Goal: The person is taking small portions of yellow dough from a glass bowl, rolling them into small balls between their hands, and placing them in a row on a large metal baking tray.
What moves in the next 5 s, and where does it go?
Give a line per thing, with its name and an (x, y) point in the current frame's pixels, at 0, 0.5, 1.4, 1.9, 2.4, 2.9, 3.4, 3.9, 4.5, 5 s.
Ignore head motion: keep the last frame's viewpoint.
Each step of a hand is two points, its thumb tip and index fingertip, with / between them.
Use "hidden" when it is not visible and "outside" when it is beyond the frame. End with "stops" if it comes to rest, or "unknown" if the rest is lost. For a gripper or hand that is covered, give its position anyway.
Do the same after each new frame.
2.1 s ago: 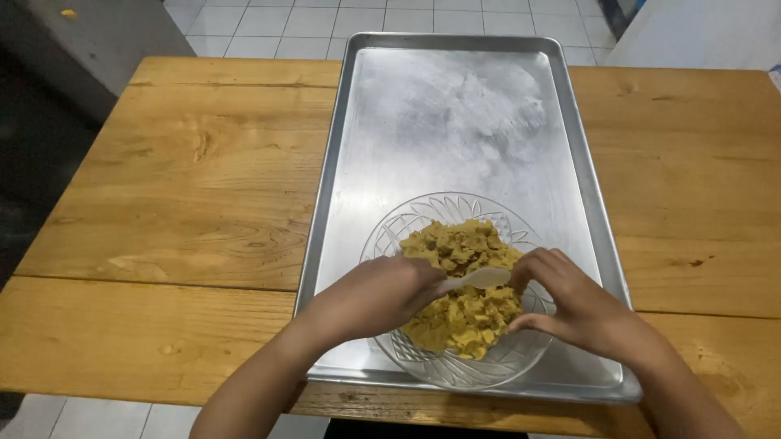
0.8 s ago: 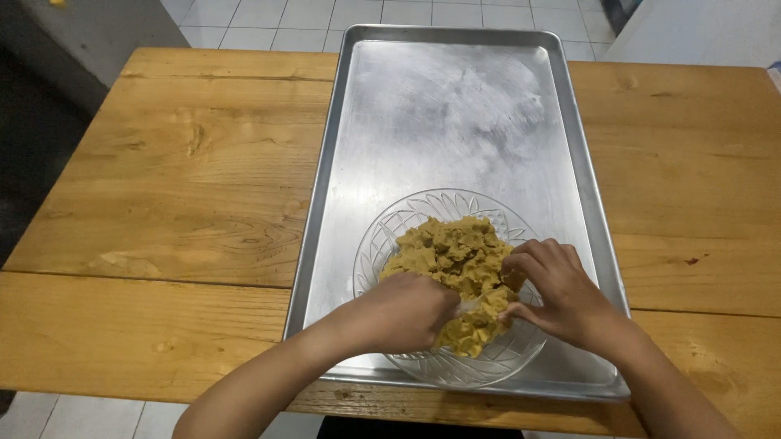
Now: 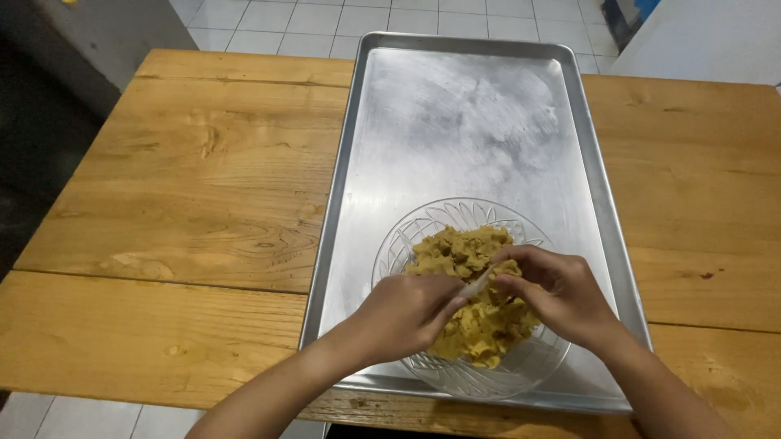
small yellow dough ball: (505, 268) (525, 263) (506, 276) (515, 278) (516, 279) (504, 272) (509, 267) (503, 257) (506, 258) (499, 253)
left hand: (461, 303)/(469, 292) (444, 250)/(473, 236) (468, 305)/(478, 292) (478, 312)/(472, 327) (478, 316)/(476, 320) (474, 306)/(471, 317) (471, 304)/(481, 300) (462, 294)/(471, 281) (462, 296)/(470, 279) (468, 293)/(471, 276)
right hand: (500, 281)/(490, 261) (518, 275)/(512, 257) (492, 298)/(491, 252) (500, 296)/(500, 272) (501, 293)/(495, 279) (505, 283)/(500, 263) (547, 233)/(528, 238) (524, 262)/(515, 235) (541, 238)/(519, 238) (498, 286)/(504, 233)

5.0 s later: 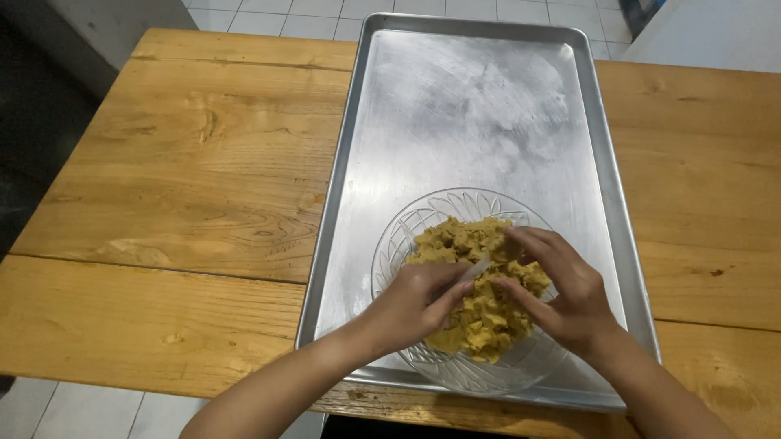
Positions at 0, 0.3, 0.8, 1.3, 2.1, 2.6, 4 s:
translucent plastic spoon: (475, 270) (479, 276) (480, 282) (485, 280) (458, 243) (461, 246) (462, 250)
small yellow dough ball: (504, 246) (510, 258) (510, 263) (530, 254) (562, 240) (556, 235) (529, 278)
left hand: (471, 287)/(475, 269) (473, 296)/(479, 279) (473, 299)/(478, 284) (477, 301)/(480, 301) (450, 261)/(466, 249) (452, 264)/(465, 251) (458, 268)/(470, 257)
right hand: (502, 280)/(511, 226) (501, 276)/(507, 236) (501, 276)/(509, 251) (517, 269)/(519, 243) (561, 242)/(542, 231) (564, 227)/(541, 226) (529, 293)/(528, 284)

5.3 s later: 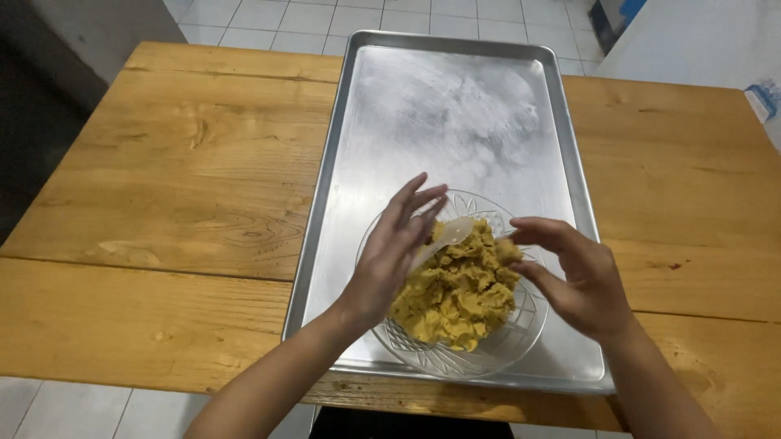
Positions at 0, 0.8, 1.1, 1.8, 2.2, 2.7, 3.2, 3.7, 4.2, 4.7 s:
translucent plastic spoon: (431, 249) (382, 285) stops
small yellow dough ball: (508, 251) (569, 243) (563, 236) (530, 250) (463, 244) hidden hidden hidden hidden hidden
left hand: (421, 217)/(427, 177) (516, 288)/(509, 217) (499, 420)/(516, 342) outside/(427, 395) (456, 172)/(515, 158) (493, 201)/(520, 192) (426, 201)/(508, 182) (459, 242)/(528, 235) (456, 206)/(508, 198) (399, 201)/(469, 178)
right hand: (516, 267)/(514, 218) (565, 254)/(590, 232) (559, 245)/(581, 224) (524, 262)/(547, 237) (461, 256)/(468, 239) (490, 307)/(515, 198) (396, 368)/(349, 265) (402, 324)/(358, 233) (410, 277)/(377, 187) (389, 344)/(350, 240)

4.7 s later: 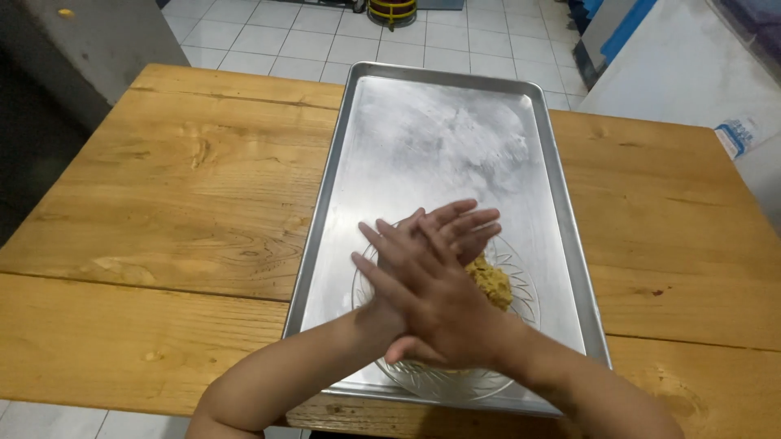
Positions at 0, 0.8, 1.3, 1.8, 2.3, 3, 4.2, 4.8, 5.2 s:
small yellow dough ball: hidden hidden hidden hidden hidden (435, 271) (509, 291) stops
left hand: (398, 225)/(465, 205) (424, 235)/(486, 224) (444, 254)/(498, 243) (451, 232)/(496, 211) (375, 348)/(351, 245) (432, 214)/(485, 227) (501, 295)/(523, 261) (500, 295)/(525, 259) (493, 288)/(523, 255)
right hand: (390, 363)/(352, 262) (376, 390)/(335, 289) (396, 313)/(368, 233) (399, 299)/(390, 204) (386, 323)/(371, 219) (437, 287)/(439, 260) (487, 294)/(506, 266) stops

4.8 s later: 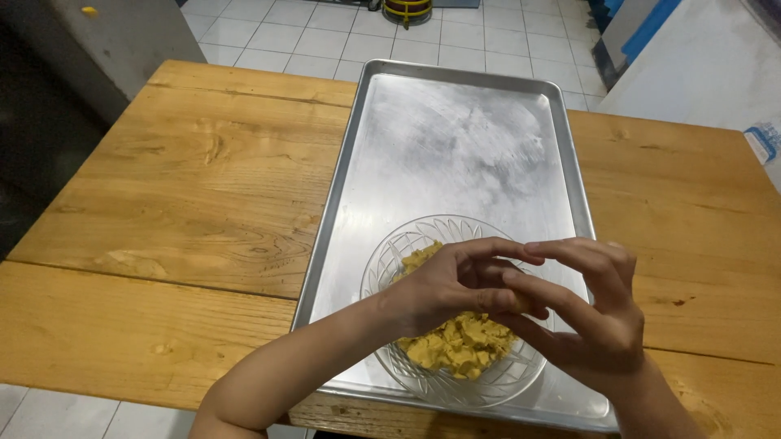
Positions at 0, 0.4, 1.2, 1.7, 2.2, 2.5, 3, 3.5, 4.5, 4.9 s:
small yellow dough ball: (519, 300) (517, 299) (518, 299) (516, 296) (510, 293) (514, 288) (564, 258) (611, 229) (552, 201) (551, 200)
left hand: (514, 303)/(541, 266) (506, 295)/(538, 262) (509, 301)/(538, 267) (505, 293)/(537, 264) (508, 293)/(533, 261) (510, 294)/(537, 258) (511, 292)/(533, 279) (528, 305)/(542, 286) (523, 347)/(541, 341) (523, 348)/(542, 342)
right hand: (493, 302)/(509, 272) (496, 298)/(514, 275) (492, 312)/(518, 275) (499, 296)/(518, 275) (501, 293)/(516, 287) (502, 293)/(522, 280) (500, 288)/(511, 283) (594, 236)/(625, 216) (545, 208)/(548, 197) (553, 215)/(546, 197)

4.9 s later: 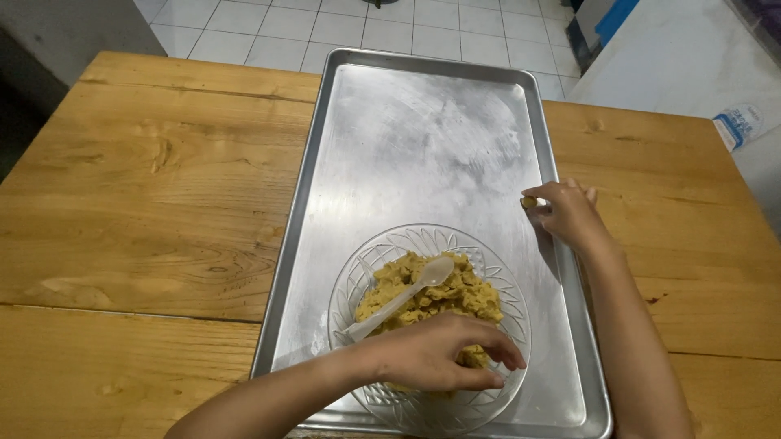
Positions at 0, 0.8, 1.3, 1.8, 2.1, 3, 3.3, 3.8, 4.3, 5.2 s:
translucent plastic spoon: (400, 300) (429, 282) (413, 270) (415, 263) (411, 270) (398, 292) (399, 287) (404, 298) (418, 300) (446, 302)
rough lump of yellow dough: hidden hidden hidden hidden hidden hidden hidden (468, 332) (467, 296) (499, 282)
left hand: (502, 383)/(522, 370) (419, 299)/(412, 297) (396, 306)/(386, 288) (398, 284)/(392, 267) (389, 283)/(379, 292) (381, 299)/(385, 295) (381, 295)/(388, 285) (384, 305)/(395, 294) (416, 307)/(424, 289) (436, 311)/(440, 296)
right hand: (530, 216)/(523, 196) (514, 229)/(506, 199) (476, 313)/(463, 292) (461, 305)/(447, 291) (448, 355)/(431, 342) (452, 357)/(431, 337) (453, 364)/(430, 336) (461, 345)/(447, 329) (479, 308)/(462, 288) (493, 294)/(468, 272)

